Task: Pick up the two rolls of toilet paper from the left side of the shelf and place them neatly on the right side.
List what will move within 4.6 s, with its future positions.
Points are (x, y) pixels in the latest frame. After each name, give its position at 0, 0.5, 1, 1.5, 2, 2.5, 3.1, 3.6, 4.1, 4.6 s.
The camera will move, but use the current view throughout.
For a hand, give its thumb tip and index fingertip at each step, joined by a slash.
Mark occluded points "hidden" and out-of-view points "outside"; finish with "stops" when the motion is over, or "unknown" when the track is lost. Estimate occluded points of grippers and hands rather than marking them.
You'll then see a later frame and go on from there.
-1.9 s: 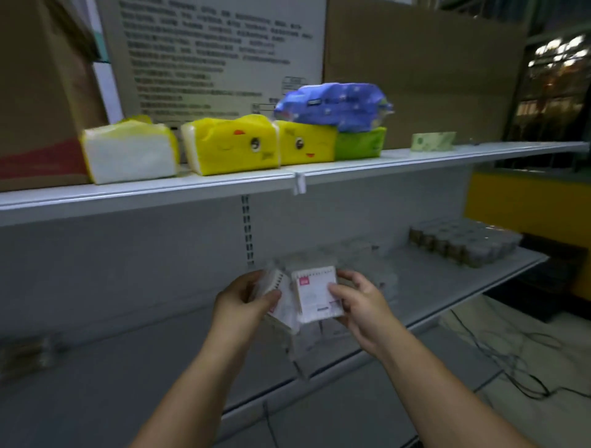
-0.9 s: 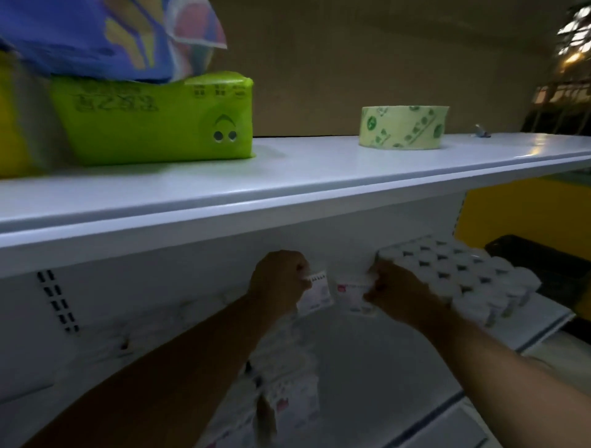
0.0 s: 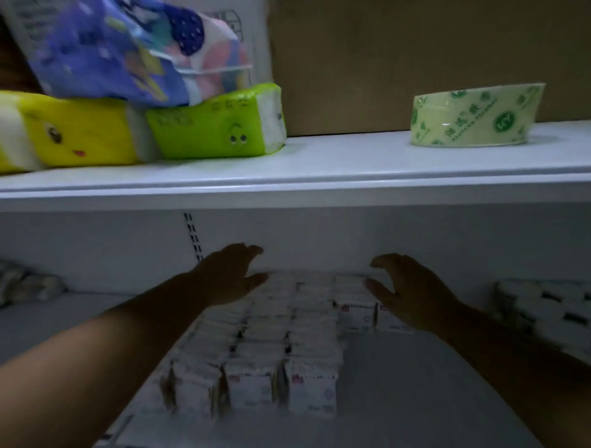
heart-shaped cotton swab tub: hidden hidden hidden hidden outside outside outside (220, 368) (461, 356) (486, 303)
heart-shaped cotton swab tub: hidden hidden hidden outside outside outside outside outside outside (506, 346)
left hand: (269, 270)/(263, 241) outside outside outside outside outside outside (189, 333)/(215, 347) (490, 358)/(459, 337) (518, 293)/(487, 293)
right hand: (364, 280)/(368, 259) (55, 333)/(65, 288) outside outside outside outside outside outside (479, 433)/outside (511, 336)/(499, 362)

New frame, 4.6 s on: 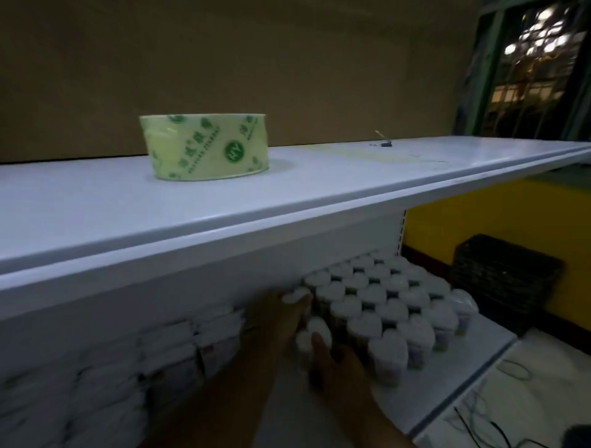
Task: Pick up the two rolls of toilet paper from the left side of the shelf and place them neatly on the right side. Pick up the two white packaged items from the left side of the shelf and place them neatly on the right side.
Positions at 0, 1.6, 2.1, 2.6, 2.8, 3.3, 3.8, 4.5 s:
heart-shaped cotton swab tub: (313, 341) (309, 313) (306, 309) stops
left hand: (313, 287)/(295, 293) (315, 320)/(305, 307) (298, 326)/(298, 322) (278, 361)/(277, 347) (150, 408)/(160, 379) unknown
right hand: (315, 329)/(312, 356) (314, 352)/(317, 321) (301, 354)/(297, 337) (297, 377)/(295, 362) (204, 394)/(193, 403) unknown

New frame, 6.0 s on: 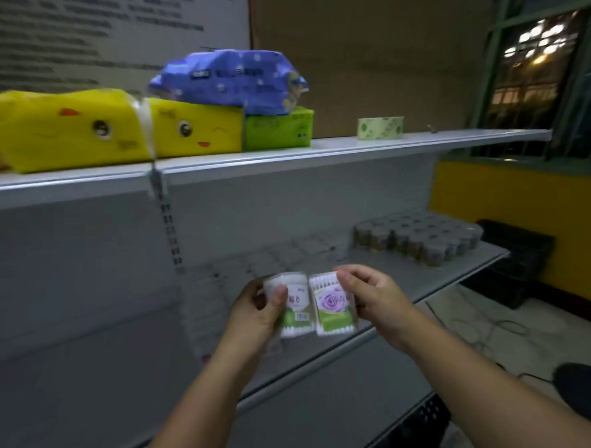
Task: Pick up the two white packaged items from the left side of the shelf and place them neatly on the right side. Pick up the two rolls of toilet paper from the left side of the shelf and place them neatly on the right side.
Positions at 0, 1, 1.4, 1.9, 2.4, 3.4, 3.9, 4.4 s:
heart-shaped cotton swab tub: (290, 304) (386, 246) (387, 247) (383, 244) stops
heart-shaped cotton swab tub: (332, 303) (448, 218) (445, 206) (421, 225) (407, 238) (406, 238) hidden hidden
left hand: (288, 286)/(289, 284) (403, 248)/(390, 237) (393, 222)/(378, 233) (388, 249)/(372, 241) (371, 245)/(370, 236) (370, 239)/(367, 237) (370, 254)/(353, 242) (161, 399)/(106, 389)
right hand: (336, 274)/(329, 277) (444, 215)/(442, 210) (437, 206)/(435, 199) (409, 235)/(405, 226) (408, 259)/(410, 253) (408, 247)/(408, 254) (392, 240)/(370, 234) (193, 406)/(146, 390)

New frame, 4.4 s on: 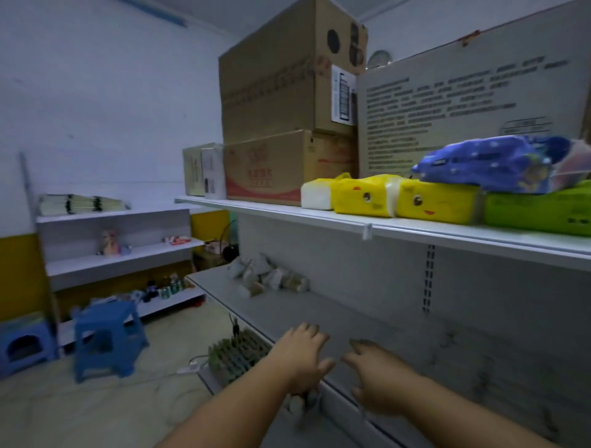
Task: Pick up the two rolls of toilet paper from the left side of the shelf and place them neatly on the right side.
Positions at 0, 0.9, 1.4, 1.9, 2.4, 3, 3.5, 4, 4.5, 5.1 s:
heart-shaped cotton swab tub: hidden (249, 263) (247, 269) (248, 270) (241, 259) (329, 317) outside outside outside outside
heart-shaped cotton swab tub: (295, 283) (295, 283) (298, 282) (300, 285) (305, 290) (353, 340) outside hidden hidden hidden
left hand: (334, 354)/(326, 328) (247, 296)/(245, 286) (247, 278)/(249, 268) (252, 279)/(250, 271) (241, 259)/(242, 254) (331, 294)/(348, 309) outside outside unknown
right hand: (345, 378)/(337, 347) (285, 295)/(283, 278) (298, 296)/(306, 280) (293, 288)/(307, 285) (305, 288)/(314, 287) (347, 323)/(369, 327) outside unknown

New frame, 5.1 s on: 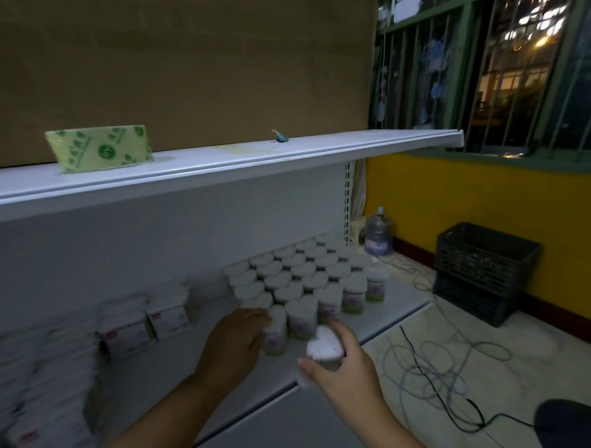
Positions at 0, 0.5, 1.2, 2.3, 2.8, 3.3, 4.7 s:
heart-shaped cotton swab tub: (323, 353) (275, 325) (199, 282) (209, 291) (210, 292) (202, 294) (191, 255)
left hand: (260, 330)/(268, 318) (249, 366)/(252, 332) (212, 331)/(195, 317) (195, 335)/(178, 316) (178, 354)/(181, 338) (85, 432)/(103, 397) (186, 253)/(169, 241)
right hand: (296, 354)/(323, 313) (242, 332)/(275, 293) (194, 276)/(209, 259) (213, 292)/(216, 274) (202, 284)/(211, 270) (228, 275)/(228, 265) (203, 254)/(210, 255)

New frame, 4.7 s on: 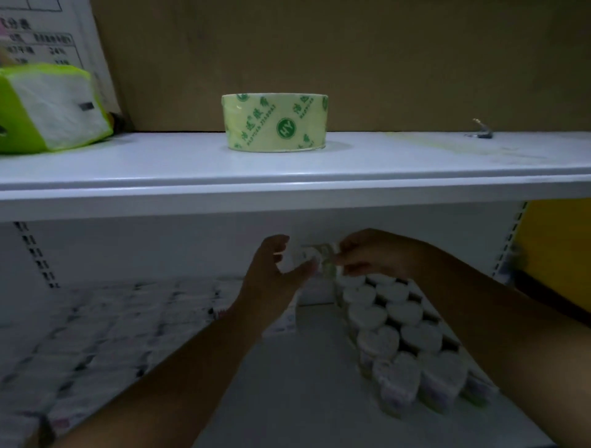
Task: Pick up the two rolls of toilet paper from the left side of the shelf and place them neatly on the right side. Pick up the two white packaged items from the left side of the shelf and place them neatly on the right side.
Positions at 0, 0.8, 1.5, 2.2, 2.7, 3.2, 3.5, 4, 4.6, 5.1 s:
heart-shaped cotton swab tub: (316, 260) (327, 292) (323, 291) hidden hidden hidden hidden hidden hidden outside
left hand: (313, 259)/(295, 238) (328, 301)/(329, 271) (320, 295)/(317, 269) outside outside outside outside outside outside outside
right hand: (327, 261)/(334, 264) (384, 261)/(384, 265) (383, 269)/(381, 274) outside outside outside outside outside outside outside

